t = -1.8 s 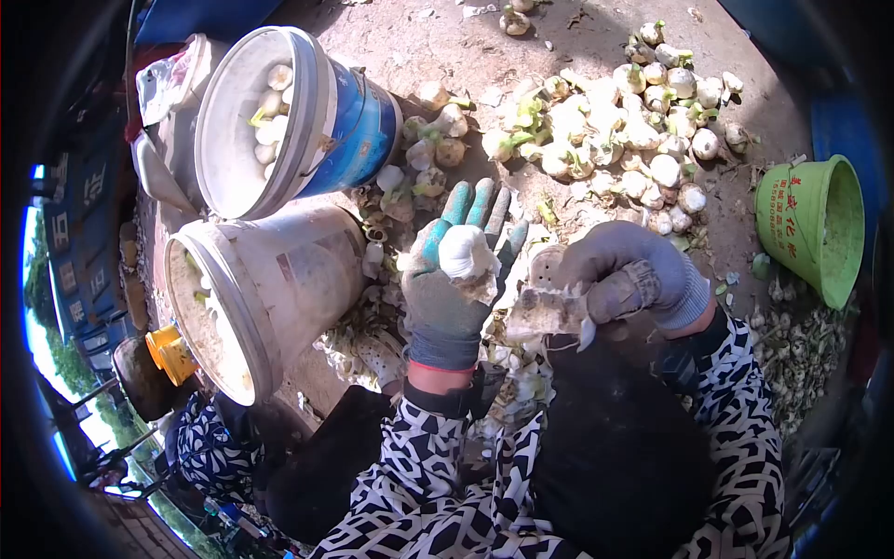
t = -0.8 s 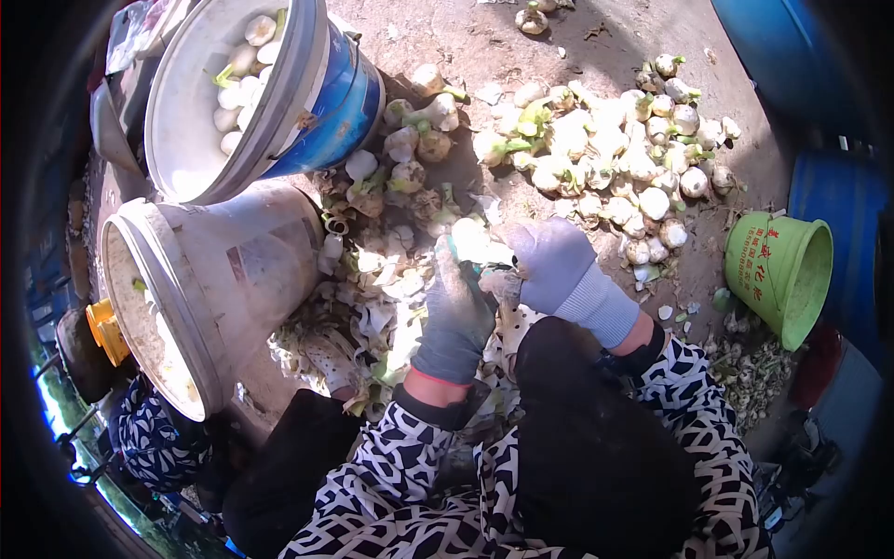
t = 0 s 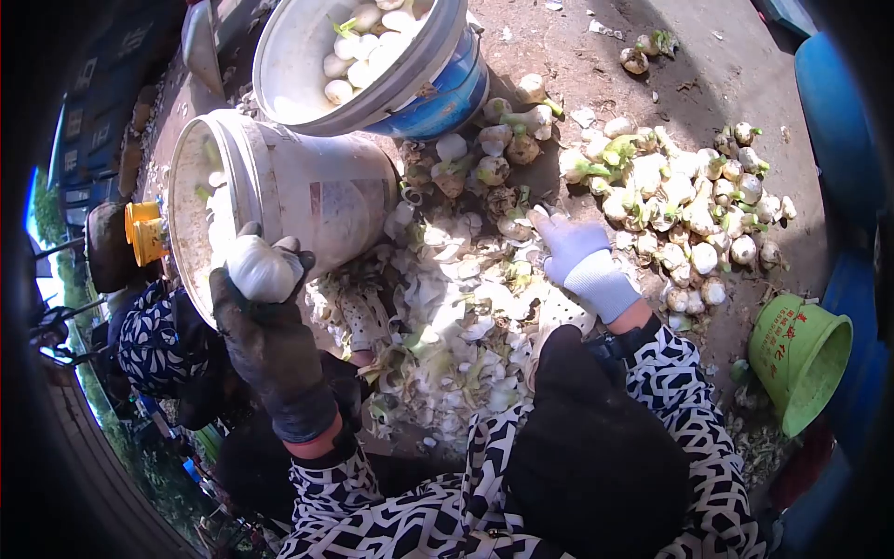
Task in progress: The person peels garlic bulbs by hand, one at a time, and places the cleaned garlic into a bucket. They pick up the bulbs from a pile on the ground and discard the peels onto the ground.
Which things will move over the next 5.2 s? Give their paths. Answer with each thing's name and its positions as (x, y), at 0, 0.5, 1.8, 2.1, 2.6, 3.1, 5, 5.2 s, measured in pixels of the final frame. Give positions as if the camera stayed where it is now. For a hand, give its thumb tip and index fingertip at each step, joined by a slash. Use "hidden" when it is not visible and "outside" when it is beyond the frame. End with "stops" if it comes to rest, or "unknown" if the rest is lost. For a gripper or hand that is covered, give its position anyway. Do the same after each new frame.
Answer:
garlic bulb: hidden (504, 256) (507, 271) (448, 253) (503, 281) (456, 261) hidden hidden
garlic bulb: (492, 170) (492, 170) (492, 170) (492, 170) (492, 170) (492, 170) (493, 252) (492, 246)
garlic peel with green stalk: hidden hidden (569, 281) (652, 326) hidden hidden hidden hidden
left hand: (241, 277)/(252, 243) (522, 273)/(488, 236) (529, 284)/(528, 241) (412, 212)/(458, 206) (509, 262)/(525, 240) (438, 222)/(487, 200) (518, 257)/(511, 221) (481, 235)/(496, 221)
right hand: (548, 255)/(547, 229) (519, 276)/(519, 224) (589, 271)/(555, 261) (650, 332)/(599, 292) (522, 289)/(536, 286) (540, 327)/(528, 313) (540, 261)/(522, 254) (537, 263)/(512, 256)

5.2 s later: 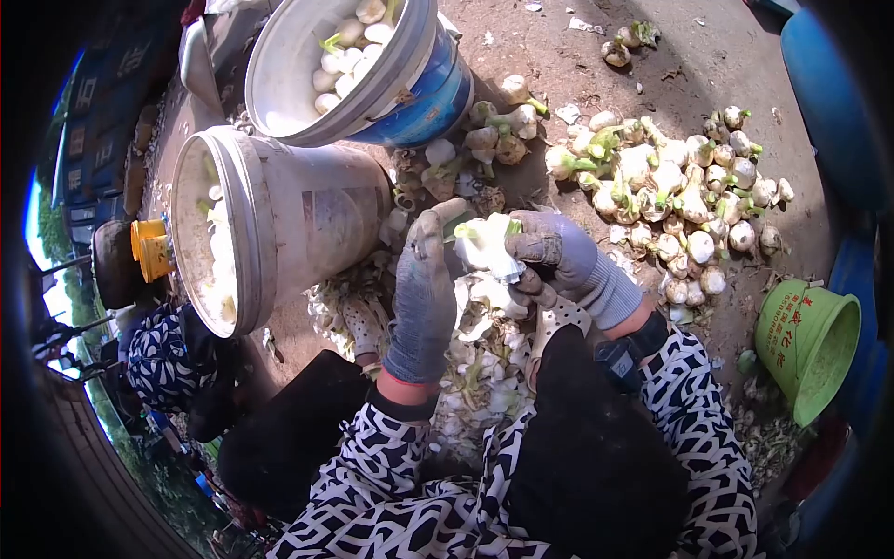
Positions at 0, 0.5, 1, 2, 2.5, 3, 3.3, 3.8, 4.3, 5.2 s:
garlic bulb: (476, 243) (471, 267) (456, 262) (323, 68) stops
garlic bulb: hidden hidden hidden (493, 205) (494, 237) (483, 253) (492, 245) (465, 249) (446, 234) (442, 228)
left hand: (458, 230)/(475, 217) (475, 257)/(487, 223) (472, 240)/(465, 217) (479, 243)/(442, 194) (514, 254)/(478, 199) (492, 242)/(473, 203) (495, 227)/(497, 213) (439, 221)/(463, 199) (423, 206)/(452, 198) (405, 216)/(427, 201)
right hand: (514, 254)/(491, 250) (575, 254)/(555, 254) (501, 258)/(474, 234) (487, 197)/(485, 191) (500, 220)/(504, 212) (518, 253)/(497, 251) (533, 239)/(501, 248) (552, 310)/(532, 292) (518, 342)/(506, 328) (553, 274)/(555, 266)

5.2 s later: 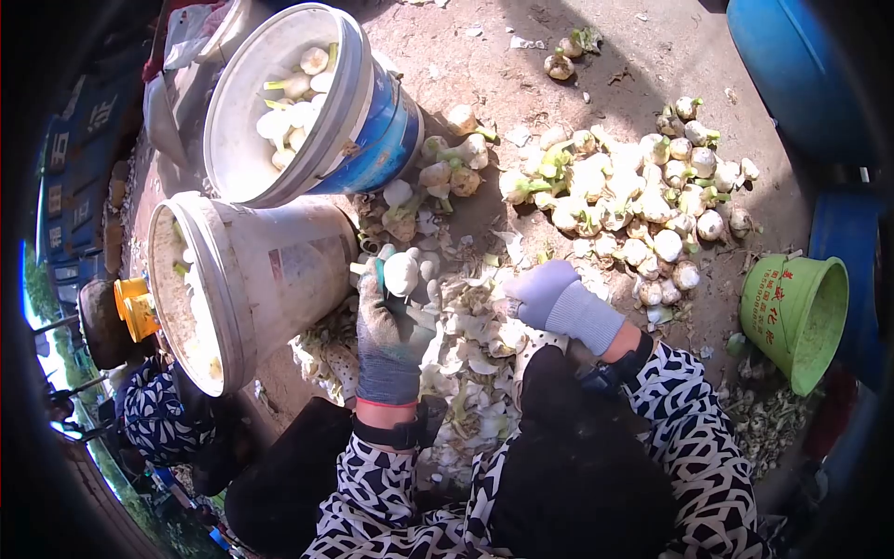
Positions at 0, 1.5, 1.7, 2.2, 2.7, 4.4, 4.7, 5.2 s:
garlic bulb: (514, 186) (446, 249) (449, 269) (442, 293) (418, 294) (191, 312) hidden hidden
left hand: (364, 266)/(384, 249) (465, 283)/(427, 216) (456, 277)/(452, 235) (459, 283)/(468, 272) (427, 277)/(419, 230) (182, 330)/(158, 303) (403, 273)/(346, 221) (503, 263)/(484, 221)
right hand: (518, 300)/(520, 291) (481, 244)/(486, 243) (490, 258)/(479, 264) (526, 260)/(496, 287) (530, 390)/(527, 356) (583, 237)/(597, 217) (583, 206)/(577, 194) (706, 223)/(676, 227)

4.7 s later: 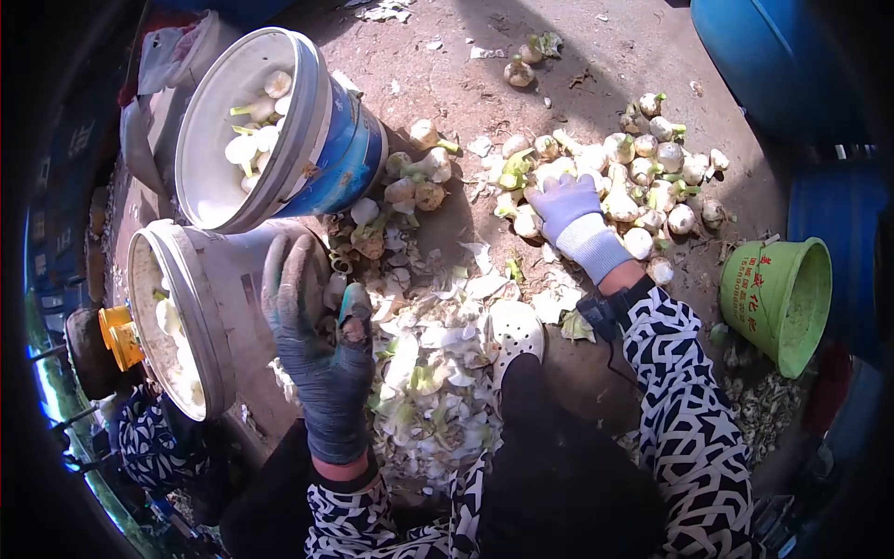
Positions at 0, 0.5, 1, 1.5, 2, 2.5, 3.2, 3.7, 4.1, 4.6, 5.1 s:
garlic bulb: hidden (502, 213) (478, 280) (452, 281) (422, 289) (413, 316) (424, 316) (426, 341) (420, 338) (410, 337) (360, 298)
left hand: (359, 292)/(302, 245) (467, 275)/(446, 235) (470, 303)/(465, 256) (438, 290)/(440, 274) (416, 289)/(421, 259) (365, 244)/(410, 254) (401, 335)/(406, 293) (406, 322)/(416, 283) (392, 312)/(417, 287) (395, 311)/(416, 284) (322, 298)/(349, 277)
right hand: (547, 211)/(541, 200) (663, 218)/(631, 225) (515, 280)/(497, 255) (478, 277)/(464, 229) (452, 288)/(451, 269) (448, 317)/(430, 314) (478, 292)/(475, 268) (451, 323)/(457, 318) (463, 339)/(461, 305) (469, 340)/(478, 332) (497, 353)/(464, 314)

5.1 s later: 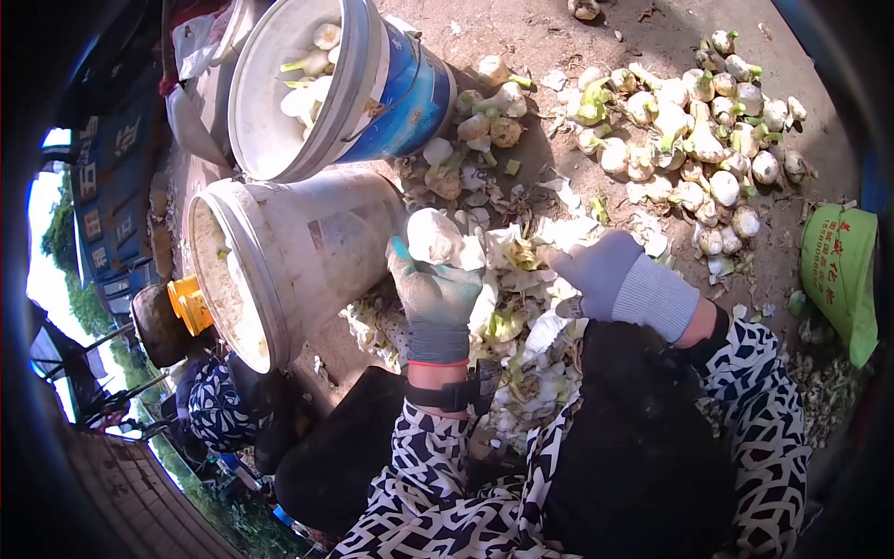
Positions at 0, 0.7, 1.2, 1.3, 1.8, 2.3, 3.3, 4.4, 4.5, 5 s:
garlic bulb: (434, 238) (366, 262) hidden hidden hidden hidden hidden hidden hidden hidden
garlic bulb: (615, 155) (615, 155) (559, 191) (551, 222) (535, 243) (519, 265) (215, 316) hidden hidden hidden
garlic bulb: (588, 105) (588, 105) (588, 105) (588, 105) (588, 105) (588, 105) (588, 105) (526, 228) (518, 238) (507, 255)
left hand: (393, 239)/(422, 216) (309, 291)/(324, 238) (551, 255)/(490, 185) (581, 258)/(525, 189) (539, 262)/(538, 221) (511, 223)/(524, 210) (225, 311)/(193, 295) (539, 259)/(499, 200) (526, 255)/(512, 219) (516, 242)/(513, 227)
right hand: (581, 297)/(547, 253) (594, 234)/(592, 227) (559, 166)/(563, 158) (573, 188)/(561, 177) (567, 228)/(563, 226) (540, 307)/(546, 315) (602, 167)/(619, 133) (545, 219)/(539, 200) (560, 229)/(549, 221) (533, 261)/(527, 276)

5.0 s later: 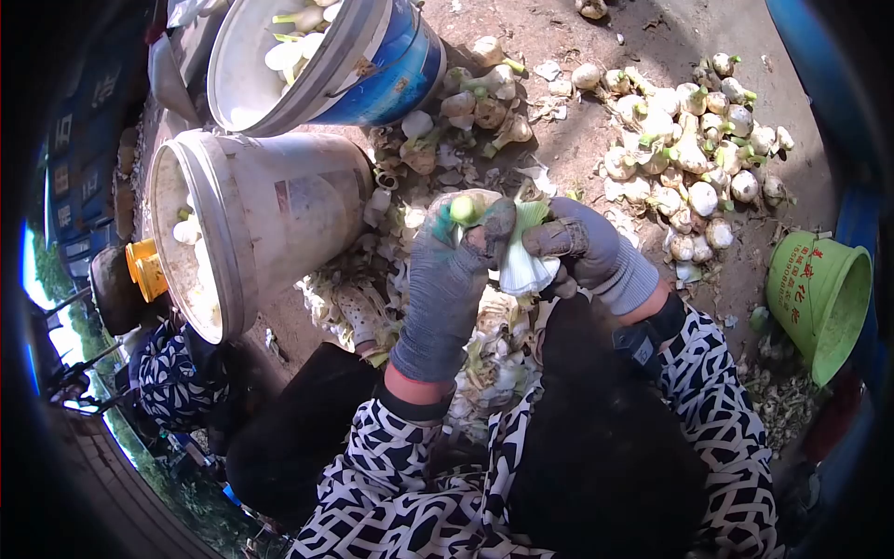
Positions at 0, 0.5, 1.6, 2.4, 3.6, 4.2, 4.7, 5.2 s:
garlic bulb: (482, 235) (454, 223) hidden hidden hidden hidden hidden hidden
garlic bulb: (514, 130) (514, 130) (515, 124) (469, 200) (428, 208) hidden hidden hidden
garlic bulb: (489, 112) (489, 112) (489, 112) (489, 112) (489, 112) (489, 98) (502, 168) (481, 216)
left hand: (503, 219)/(500, 203) (451, 204)/(446, 178) (209, 259)/(159, 239) (499, 230)/(461, 181) (385, 178)/(418, 141) (414, 164)/(433, 147) (520, 188)/(484, 137) (503, 203)/(495, 172)
right hand: (519, 240)/(508, 256) (542, 321)/(545, 259) (525, 141)/(516, 125) (501, 199)/(498, 188) (678, 402)/(650, 393) (475, 114)/(490, 99) (515, 146)/(520, 152) (530, 189)/(517, 203)

